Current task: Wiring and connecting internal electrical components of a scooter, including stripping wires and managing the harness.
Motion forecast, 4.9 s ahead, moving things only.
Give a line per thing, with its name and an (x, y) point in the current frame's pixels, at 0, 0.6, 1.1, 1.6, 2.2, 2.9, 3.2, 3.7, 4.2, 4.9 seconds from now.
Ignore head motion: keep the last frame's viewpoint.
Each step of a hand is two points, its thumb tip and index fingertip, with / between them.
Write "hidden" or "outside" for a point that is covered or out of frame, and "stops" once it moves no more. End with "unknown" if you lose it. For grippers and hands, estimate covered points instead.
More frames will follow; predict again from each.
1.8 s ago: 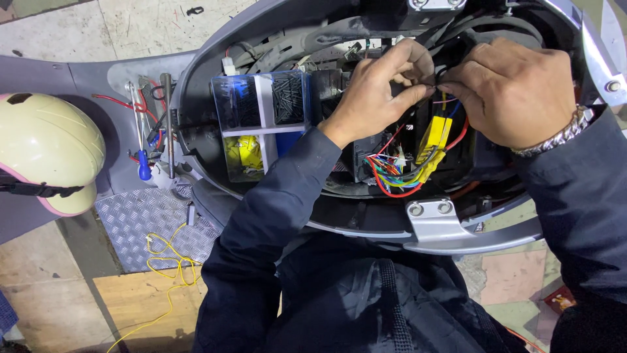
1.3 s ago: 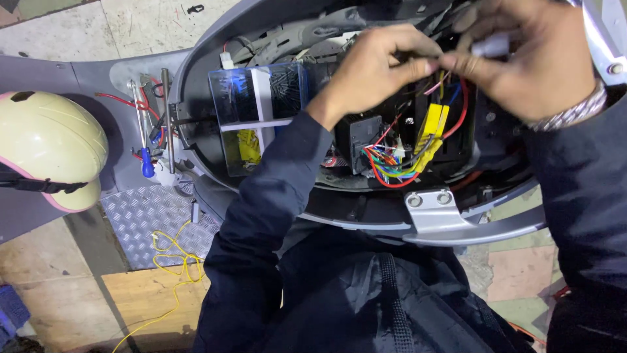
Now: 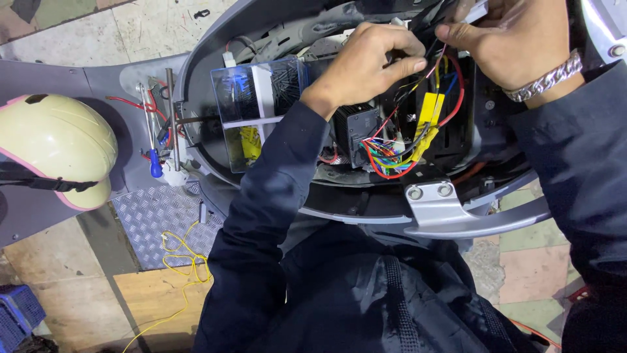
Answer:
white plug with pink and black wires: (448, 39) (450, 37) (447, 40) (449, 40) (449, 36) (454, 56) (454, 58) (448, 58) (453, 54) (435, 54)
thin yellow, green and black wires with small white connector: (411, 84) (415, 81) (415, 78) (417, 79) (416, 82) (420, 77) (419, 79) (417, 78) (420, 78) (414, 61)
left hand: (427, 61)/(420, 62) (432, 55)/(431, 59) (434, 51)/(433, 51) (433, 53)/(431, 54) (433, 62)/(432, 61) (435, 62)/(438, 54) (435, 65)/(434, 53) (430, 67)/(426, 50) (425, 72)/(428, 49) (412, 54)/(418, 51)
right hand: (432, 28)/(459, 33) (435, 31)/(461, 23) (433, 31)/(463, 35) (435, 28)/(467, 33) (436, 25)/(469, 24) (438, 54)/(448, 46) (448, 52)/(454, 50) (438, 57)/(439, 50) (453, 55)/(441, 46) (414, 69)/(420, 58)

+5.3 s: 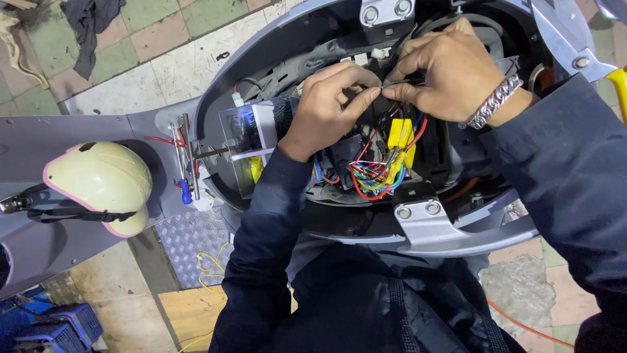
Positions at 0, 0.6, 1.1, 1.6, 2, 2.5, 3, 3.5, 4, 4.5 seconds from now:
white plug with pink and black wires: (397, 84) (400, 81) (402, 84) (402, 82) (396, 91) (396, 87) (401, 85) (402, 85) (405, 82) (410, 80)
thin yellow, green and black wires with small white connector: (381, 90) (383, 91) (386, 95) (382, 92) (383, 97) (382, 96) (382, 94) (387, 96) (389, 94) (393, 96)
left hand: (375, 90)/(378, 88) (378, 94)/(382, 80) (382, 89)/(383, 94) (365, 86)/(369, 76) (381, 92)/(382, 95) (365, 89)/(376, 89) (376, 87)/(370, 91) (384, 92)/(381, 87) (389, 89)/(388, 81) (386, 91)/(385, 88)
right hand: (383, 96)/(387, 87) (392, 90)/(390, 82) (387, 93)/(393, 90) (387, 93)/(390, 86) (391, 89)/(394, 91) (387, 93)/(392, 92) (391, 93)/(393, 86) (393, 91)/(392, 85) (394, 91)/(393, 83) (403, 87)/(404, 81)

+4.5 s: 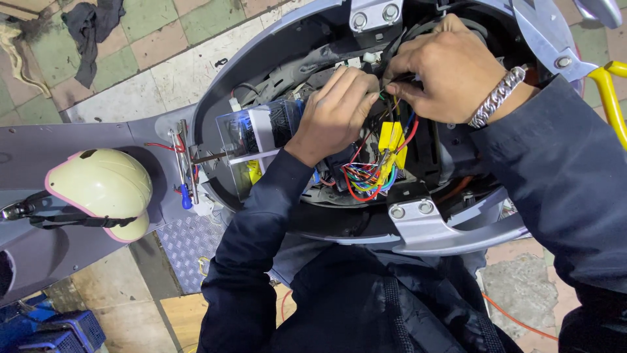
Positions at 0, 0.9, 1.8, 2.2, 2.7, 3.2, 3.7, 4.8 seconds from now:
white plug with pink and black wires: (399, 81) (407, 88) (414, 84) (413, 85) (413, 71) (416, 67) (413, 69) (418, 76)
thin yellow, green and black wires with small white connector: (383, 97) (391, 92) (389, 91) (391, 90) (382, 103) (380, 108) stops
left hand: (374, 93)/(373, 89) (387, 88)/(387, 82) (388, 92)/(382, 76) (389, 93)/(385, 77) (399, 76)/(399, 72) (398, 83)/(399, 83) (399, 80)/(400, 78) (394, 92)/(397, 75)
right hand: (392, 89)/(393, 82) (400, 77)/(405, 70) (405, 75)/(405, 70) (403, 78)/(399, 73) (407, 63)/(400, 38) (407, 61)/(413, 43) (399, 62)/(406, 48) (407, 67)/(409, 58)

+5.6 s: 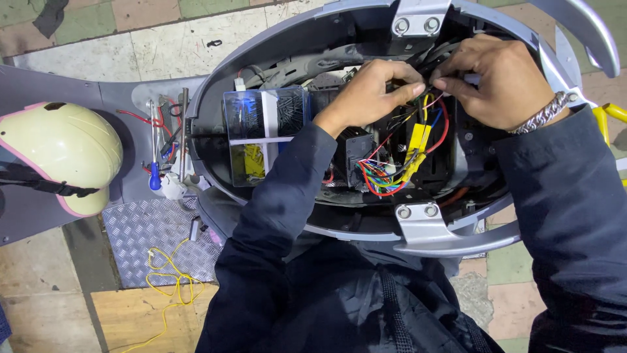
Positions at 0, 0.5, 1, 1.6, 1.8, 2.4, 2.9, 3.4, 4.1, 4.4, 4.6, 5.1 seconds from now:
large scissors with red and yellow handles: (572, 97) (572, 97) (572, 97) (572, 97) (572, 97) (572, 97) (578, 102) (604, 130) (451, 118) (447, 110) stops
white plug with pink and black wires: (444, 90) (444, 88) (443, 85) (448, 91) (448, 88) (453, 58) (461, 80) stops
thin yellow, green and black wires with small white connector: (411, 112) (409, 112) (408, 110) (393, 99) (395, 101) (410, 91) (405, 73) (403, 70) (400, 68) (393, 70) stops
left hand: (423, 88)/(424, 88) (425, 98)/(422, 95) (432, 89)/(427, 92) (394, 73)/(394, 70) (385, 85)/(386, 79) (407, 84)/(410, 74) (403, 80)/(395, 70) (402, 75)/(402, 75) (388, 72)/(395, 73) (382, 75)/(389, 76) stops
right hand: (437, 80)/(436, 79) (438, 75)/(440, 71) (436, 72)/(442, 64) (443, 98)/(442, 82) (439, 98)/(430, 86) (454, 68)/(464, 58) (558, 167)/(599, 130) (579, 188)/outside (456, 139)/(477, 121) (451, 130)/(474, 108) (451, 131)/(479, 111) (453, 130)/(477, 106)

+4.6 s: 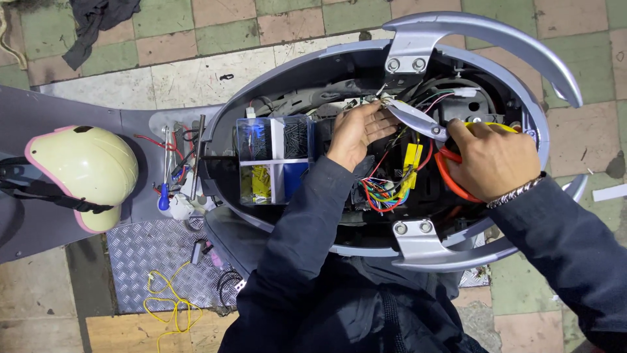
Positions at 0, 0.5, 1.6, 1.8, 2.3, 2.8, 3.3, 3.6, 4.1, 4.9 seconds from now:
large scissors with red and yellow handles: (436, 130) (439, 130) (440, 131) (441, 132) (516, 135) (519, 131) (522, 139) stops
thin yellow, green and black wires with small white connector: (387, 97) (386, 97) (387, 97) (388, 97) (391, 95) (391, 93) (395, 91) (366, 102) (365, 101) (424, 70)
left hand: (379, 104)/(382, 103) (379, 104)/(384, 102) (381, 99)/(386, 100) (382, 99)/(385, 100) (397, 110)/(390, 101) (402, 115)/(387, 100) (397, 116)/(390, 103) (383, 124)/(370, 111) (369, 123)/(358, 109) (426, 94)/(419, 85)
right hand: (440, 151)/(463, 133) (442, 150)/(462, 129) (446, 154)/(464, 131) (451, 151)/(465, 131) (500, 163)/(538, 160) (466, 165)/(492, 133) (399, 120)/(401, 113) (376, 119)/(380, 114) (378, 122)/(378, 118) (427, 103)/(427, 91)

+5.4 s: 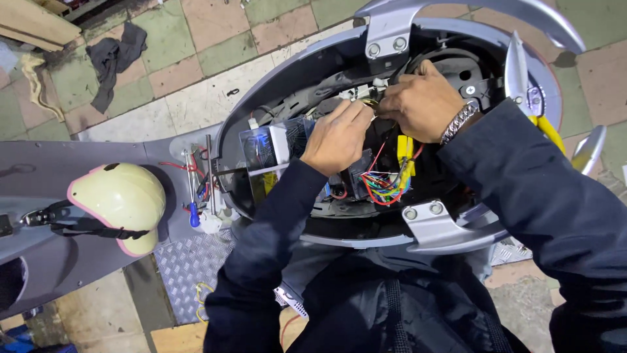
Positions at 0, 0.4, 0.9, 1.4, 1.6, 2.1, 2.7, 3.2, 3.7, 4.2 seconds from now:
thin yellow, green and black wires with small white connector: (370, 103) (361, 121) (361, 111) (365, 99) (370, 94) (379, 99) (376, 102) (375, 103) (375, 100) (370, 97)
left hand: (362, 125)/(365, 124) (326, 148)/(343, 143) (349, 135)/(347, 128) (372, 112)/(369, 114) (372, 113)/(371, 114) (374, 116)/(373, 107) (371, 119)/(367, 119) (369, 128)/(363, 110) (372, 115)/(367, 114) (367, 102)/(368, 114)
right hand: (387, 113)/(383, 116) (391, 123)/(380, 129) (377, 117)/(376, 113) (378, 117)/(384, 105) (377, 119)/(371, 101) (381, 112)/(383, 106) (378, 115)/(376, 106) (378, 117)/(378, 107) (385, 116)/(382, 85) (385, 116)/(380, 93)

